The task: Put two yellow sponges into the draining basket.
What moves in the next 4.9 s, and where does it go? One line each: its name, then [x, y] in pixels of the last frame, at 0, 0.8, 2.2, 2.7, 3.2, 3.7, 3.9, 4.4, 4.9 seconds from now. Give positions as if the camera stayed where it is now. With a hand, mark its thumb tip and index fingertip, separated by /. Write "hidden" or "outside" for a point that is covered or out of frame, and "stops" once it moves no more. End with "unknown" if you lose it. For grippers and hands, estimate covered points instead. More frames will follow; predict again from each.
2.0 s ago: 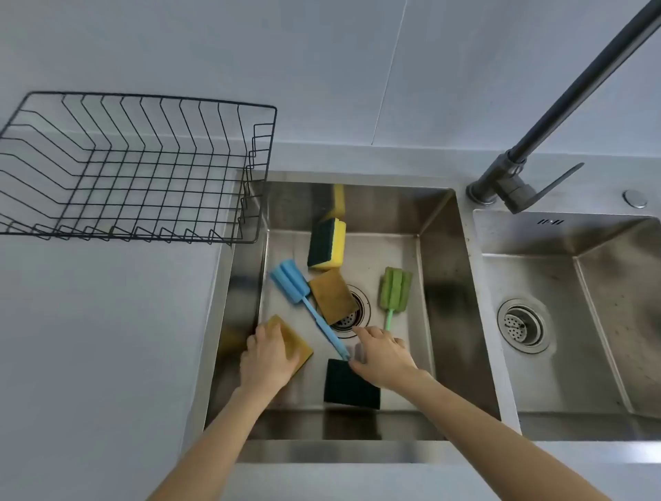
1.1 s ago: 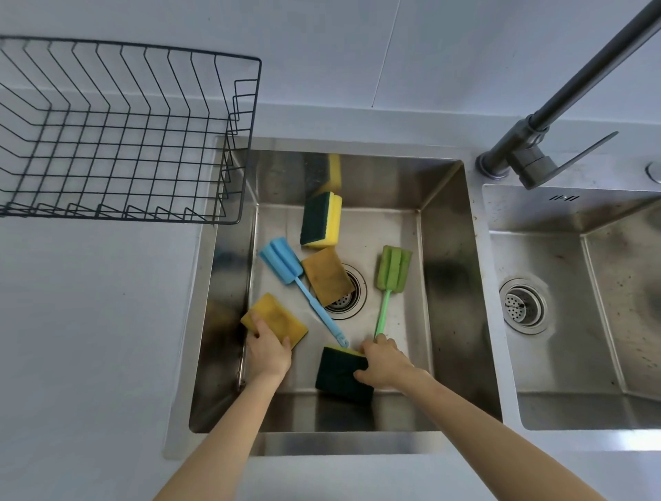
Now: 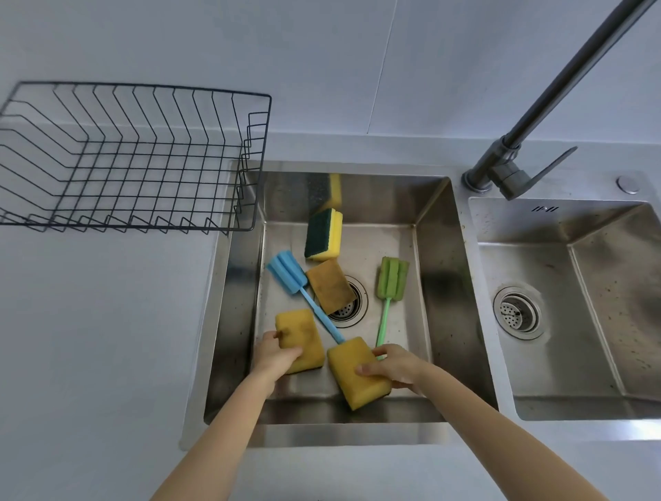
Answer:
stained yellow sponge: [299, 340] [293, 303] [124, 158] [135, 152] [131, 154] [144, 147] [160, 148] [184, 151] [179, 148]
yellow sponge with green pad: [358, 372] [366, 306] [211, 131] [212, 147] [221, 149] [223, 149] [224, 151] [226, 153] [220, 148]
left hand: [303, 347]/[278, 331] [289, 315]/[270, 290] [95, 165]/[102, 154] [106, 157]/[109, 148] [103, 158]/[106, 151] [119, 143]/[119, 138] [140, 140]/[138, 137] [166, 147]/[157, 139] [166, 149]/[154, 135]
right hand: [352, 366]/[368, 349] [372, 306]/[385, 295] [203, 117]/[236, 124] [217, 138]/[227, 132] [221, 180]/[190, 148] [226, 176]/[197, 137] [227, 169]/[205, 130] [228, 167]/[212, 139] [217, 167]/[197, 124]

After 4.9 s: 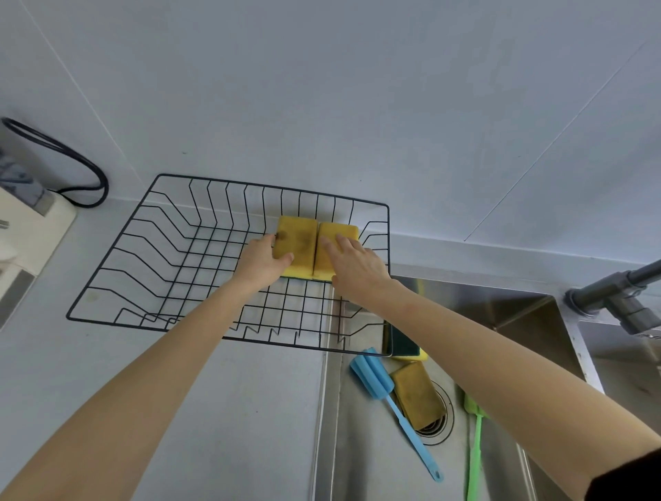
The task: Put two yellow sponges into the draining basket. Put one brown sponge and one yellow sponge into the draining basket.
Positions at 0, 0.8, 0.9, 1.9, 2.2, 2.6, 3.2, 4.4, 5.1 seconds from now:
brown sponge: [418, 395] [418, 395] [418, 395] [418, 395] [418, 395] [420, 395] [425, 398] [401, 387] [429, 411]
bright yellow sponge with green pad: [406, 343] [406, 343] [406, 343] [406, 343] [406, 343] [412, 332] [435, 329] [433, 378] [481, 366]
left hand: [294, 253]/[277, 234] [428, 300]/[410, 248] [451, 315]/[434, 261] [440, 380]/[425, 344] [428, 384]/[409, 353] [420, 386]/[403, 360] [426, 394]/[410, 364] [403, 378]/[380, 351] [432, 401]/[406, 365]
right hand: [338, 272]/[323, 230] [473, 326]/[467, 268] [494, 339]/[487, 278] [460, 365]/[456, 339] [441, 356]/[443, 336] [414, 341]/[426, 333] [438, 344]/[451, 326] [438, 382]/[448, 364] [491, 368]/[502, 357]

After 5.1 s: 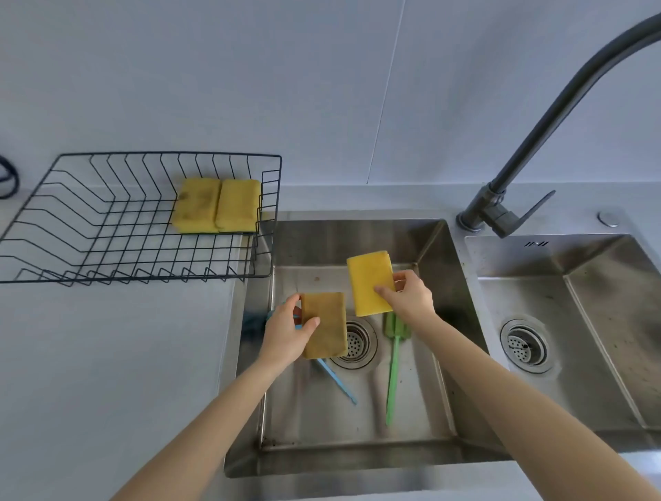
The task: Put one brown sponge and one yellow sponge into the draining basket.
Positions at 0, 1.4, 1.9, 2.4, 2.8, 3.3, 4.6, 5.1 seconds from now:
brown sponge: [323, 324] [133, 240] [70, 214] [88, 216] [89, 217] [86, 218] [130, 206] [128, 203]
bright yellow sponge with green pad: [372, 283] [217, 194] [145, 193] [141, 201] [141, 204] [150, 204] [155, 203] [157, 205]
left hand: [320, 313]/[302, 290] [105, 225]/[93, 206] [36, 198]/[26, 186] [54, 202]/[44, 190] [54, 203]/[44, 191] [52, 202]/[44, 192] [127, 207]/[99, 191] [124, 200]/[96, 183]
right hand: [376, 282]/[393, 274] [222, 190]/[246, 189] [147, 191]/[171, 199] [148, 196]/[155, 198] [138, 210]/[151, 186] [146, 226]/[135, 192] [167, 226]/[157, 186] [165, 225]/[156, 179]

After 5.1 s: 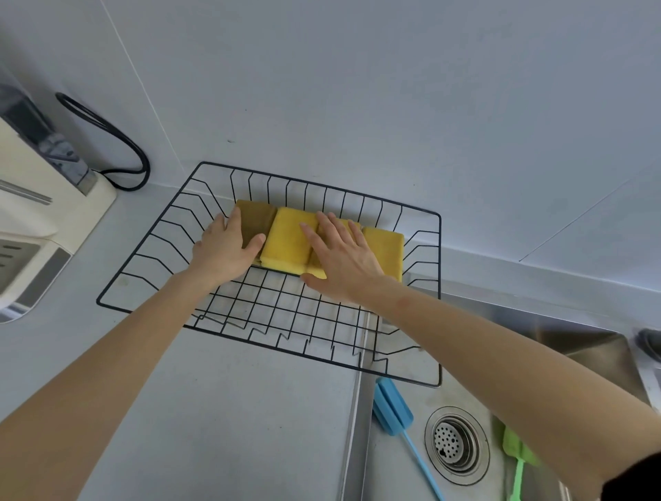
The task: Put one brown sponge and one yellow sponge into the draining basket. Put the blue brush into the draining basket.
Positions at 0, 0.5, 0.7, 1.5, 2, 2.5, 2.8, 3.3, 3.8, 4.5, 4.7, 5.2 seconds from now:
blue sponge brush: [406, 437] [406, 437] [406, 437] [406, 437] [406, 437] [405, 434] [400, 429] [428, 434] [482, 448] [513, 378] [479, 333] [409, 284]
left hand: [262, 232]/[234, 204] [315, 236]/[289, 175] [369, 256]/[344, 182] [605, 444]/[595, 363] [489, 450]/[478, 395] [424, 440]/[422, 400] [414, 436]/[417, 396] [409, 439]/[415, 401] [457, 472]/[452, 434] [502, 439]/[490, 380] [459, 375]/[450, 325] [383, 299]/[375, 270]
right hand: [302, 272]/[303, 215] [365, 257]/[375, 192] [411, 277]/[427, 210] [590, 437]/[593, 366] [510, 456]/[503, 414] [454, 493]/[446, 474] [446, 494]/[439, 477] [497, 465]/[488, 457] [590, 450]/[585, 451] outside outside [551, 271]/[533, 266]

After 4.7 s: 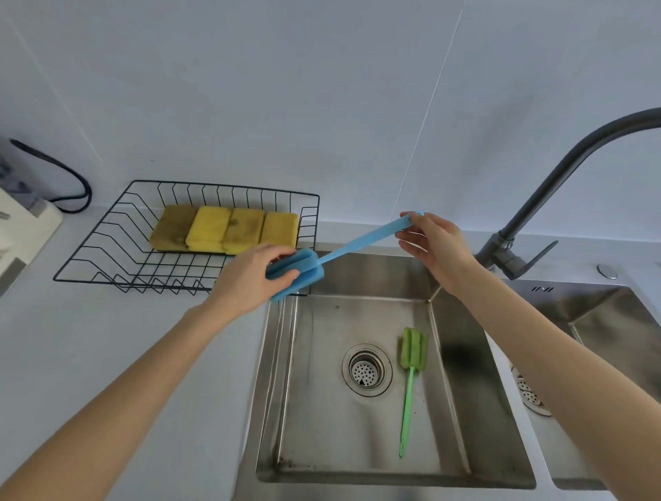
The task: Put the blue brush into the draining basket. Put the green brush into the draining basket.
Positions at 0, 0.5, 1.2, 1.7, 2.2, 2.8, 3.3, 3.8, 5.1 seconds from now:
blue sponge brush: [330, 256] [299, 244] stops
green sponge brush: [411, 378] [411, 378] [411, 378] [411, 378] [411, 378] [411, 378] [411, 377] [404, 366] [372, 348]
left hand: [299, 269]/[298, 245] [269, 248]/[265, 232] [273, 256]/[266, 230] [310, 251]/[310, 224] [386, 309]/[388, 278] [409, 363]/[423, 338] [402, 367]/[423, 343] [393, 354]/[411, 332] [352, 365]/[348, 325]
right hand: [412, 214]/[400, 215] [365, 209]/[356, 208] [363, 227]/[359, 230] [383, 258]/[378, 256] [429, 322]/[422, 317] [428, 383]/[429, 381] [406, 398]/[410, 402] [414, 386]/[407, 388] [444, 336]/[431, 334]

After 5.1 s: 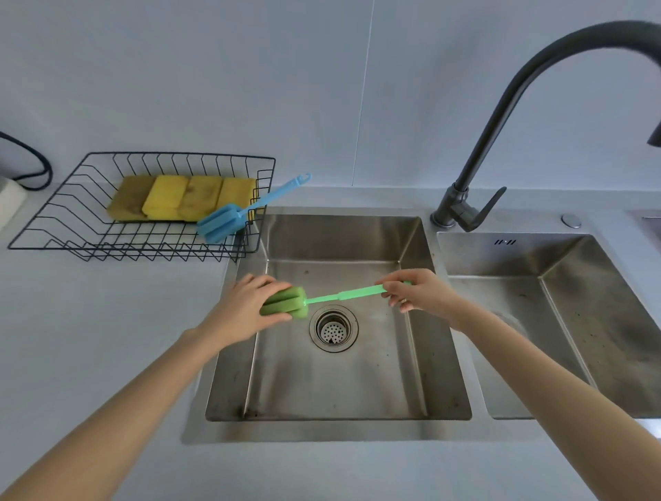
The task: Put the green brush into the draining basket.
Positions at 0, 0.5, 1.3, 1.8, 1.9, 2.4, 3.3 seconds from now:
green sponge brush: [319, 300] [274, 251] [248, 214] [246, 228] [246, 231] stops
left hand: [294, 314]/[293, 279] [241, 275]/[236, 243] [215, 231]/[212, 208] [213, 237]/[213, 221] [214, 238]/[215, 222] [214, 240]/[217, 224] [210, 235]/[212, 221]
right hand: [384, 283]/[374, 284] [355, 215]/[342, 217] [302, 179]/[294, 180] [294, 200]/[293, 205] [295, 205]/[294, 208] [293, 210]/[295, 213] [298, 206]/[300, 204]

